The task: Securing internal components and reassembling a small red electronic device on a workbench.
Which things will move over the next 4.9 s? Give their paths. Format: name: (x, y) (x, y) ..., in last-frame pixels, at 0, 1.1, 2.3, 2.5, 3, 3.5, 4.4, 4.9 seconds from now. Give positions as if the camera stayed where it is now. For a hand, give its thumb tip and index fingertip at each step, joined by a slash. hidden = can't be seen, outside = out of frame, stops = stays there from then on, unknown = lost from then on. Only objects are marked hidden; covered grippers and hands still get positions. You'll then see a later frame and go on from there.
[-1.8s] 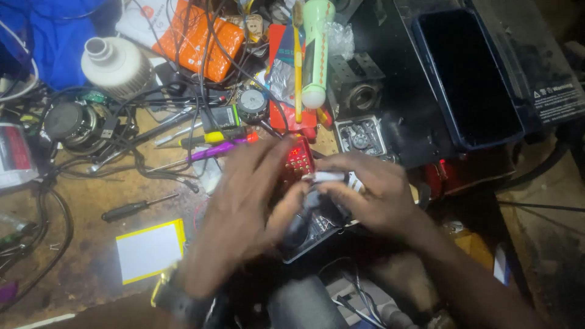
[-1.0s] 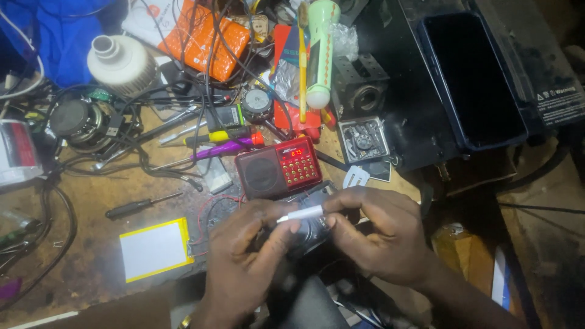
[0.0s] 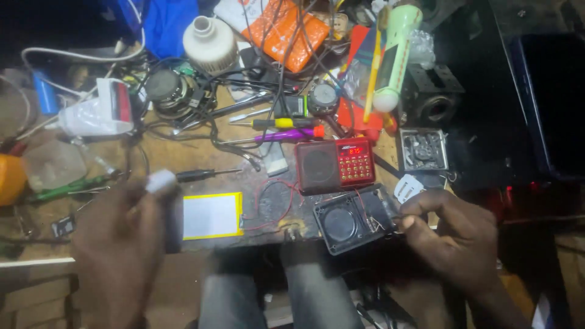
white USB card reader: (161, 181) (203, 166) hidden hidden hidden hidden hidden hidden
small red radio with keypad: (335, 165) (347, 158) (328, 163) (333, 163) (320, 167) (322, 167) (371, 151) (382, 155)
left hand: (160, 193)/(150, 186) (317, 192)/(316, 138) (297, 205)/(294, 142) (304, 199)/(297, 144) (295, 202)/(281, 144) (306, 206)/(296, 144) (309, 190)/(295, 140) (317, 177)/(301, 153)
right hand: (405, 216)/(407, 220) (391, 171)/(390, 168) (388, 162)/(379, 152) (387, 161)/(379, 148) (390, 169)/(387, 159) (389, 173)/(378, 160) (400, 160)/(388, 151) (406, 171)/(406, 163)

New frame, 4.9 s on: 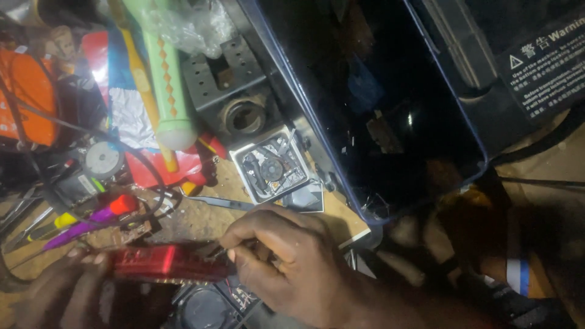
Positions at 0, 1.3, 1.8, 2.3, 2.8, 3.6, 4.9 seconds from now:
small red radio with keypad: (160, 264) (146, 295) (143, 301) (143, 301) (151, 298) (149, 301) (146, 298)
left hand: (156, 263)/(99, 257) (132, 311)/(110, 285) (110, 299)/(103, 293) (101, 301)/(106, 291) (117, 306)/(108, 286) (116, 302)/(100, 285) (136, 284)/(100, 288)
right hand: (236, 248)/(227, 241) (221, 272)/(206, 294) (209, 295)/(200, 288) (204, 300)/(202, 296) (203, 298)/(207, 293) (201, 302)/(204, 293) (193, 304)/(192, 292)

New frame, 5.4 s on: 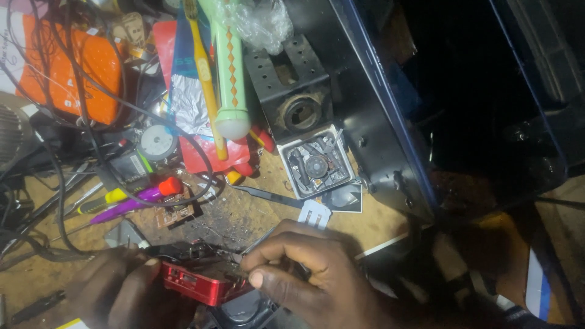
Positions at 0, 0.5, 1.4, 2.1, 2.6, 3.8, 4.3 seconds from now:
small red radio with keypad: (199, 273) (201, 278) (212, 234) (213, 228) (217, 225) (197, 234) (202, 232)
left hand: (180, 286)/(149, 263) (185, 273)/(155, 262) (213, 252)/(172, 226) (204, 249)/(171, 217) (207, 247)/(169, 219) (174, 265)/(143, 230) (185, 267)/(136, 232)
right hand: (251, 273)/(244, 269) (247, 273)/(243, 272) (261, 248)/(250, 211) (263, 224)/(263, 203) (259, 240)/(269, 188) (214, 245)/(240, 198) (221, 235)/(248, 205)

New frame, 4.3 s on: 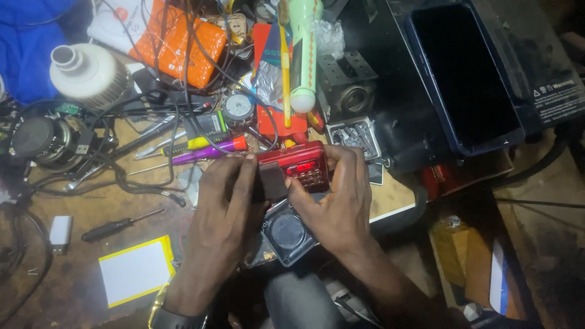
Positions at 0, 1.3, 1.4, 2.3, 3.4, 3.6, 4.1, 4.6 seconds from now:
right hand: (294, 180)/(323, 155) (291, 180)/(322, 144) stops

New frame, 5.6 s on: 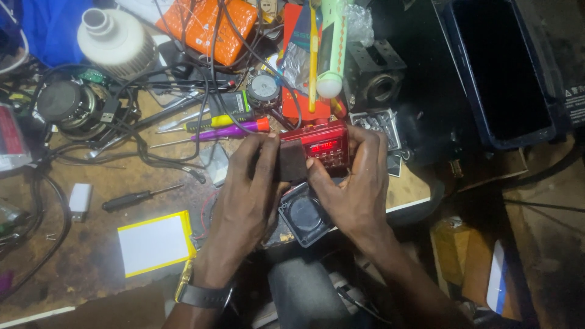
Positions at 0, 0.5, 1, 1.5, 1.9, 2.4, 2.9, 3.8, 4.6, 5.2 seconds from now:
right hand: (311, 163)/(348, 128) (311, 163)/(346, 128) (313, 164)/(347, 129) (313, 166)/(347, 129) (314, 165)/(346, 129) (340, 163)/(350, 128) (333, 164)/(351, 134) (353, 160)/(350, 131) stops

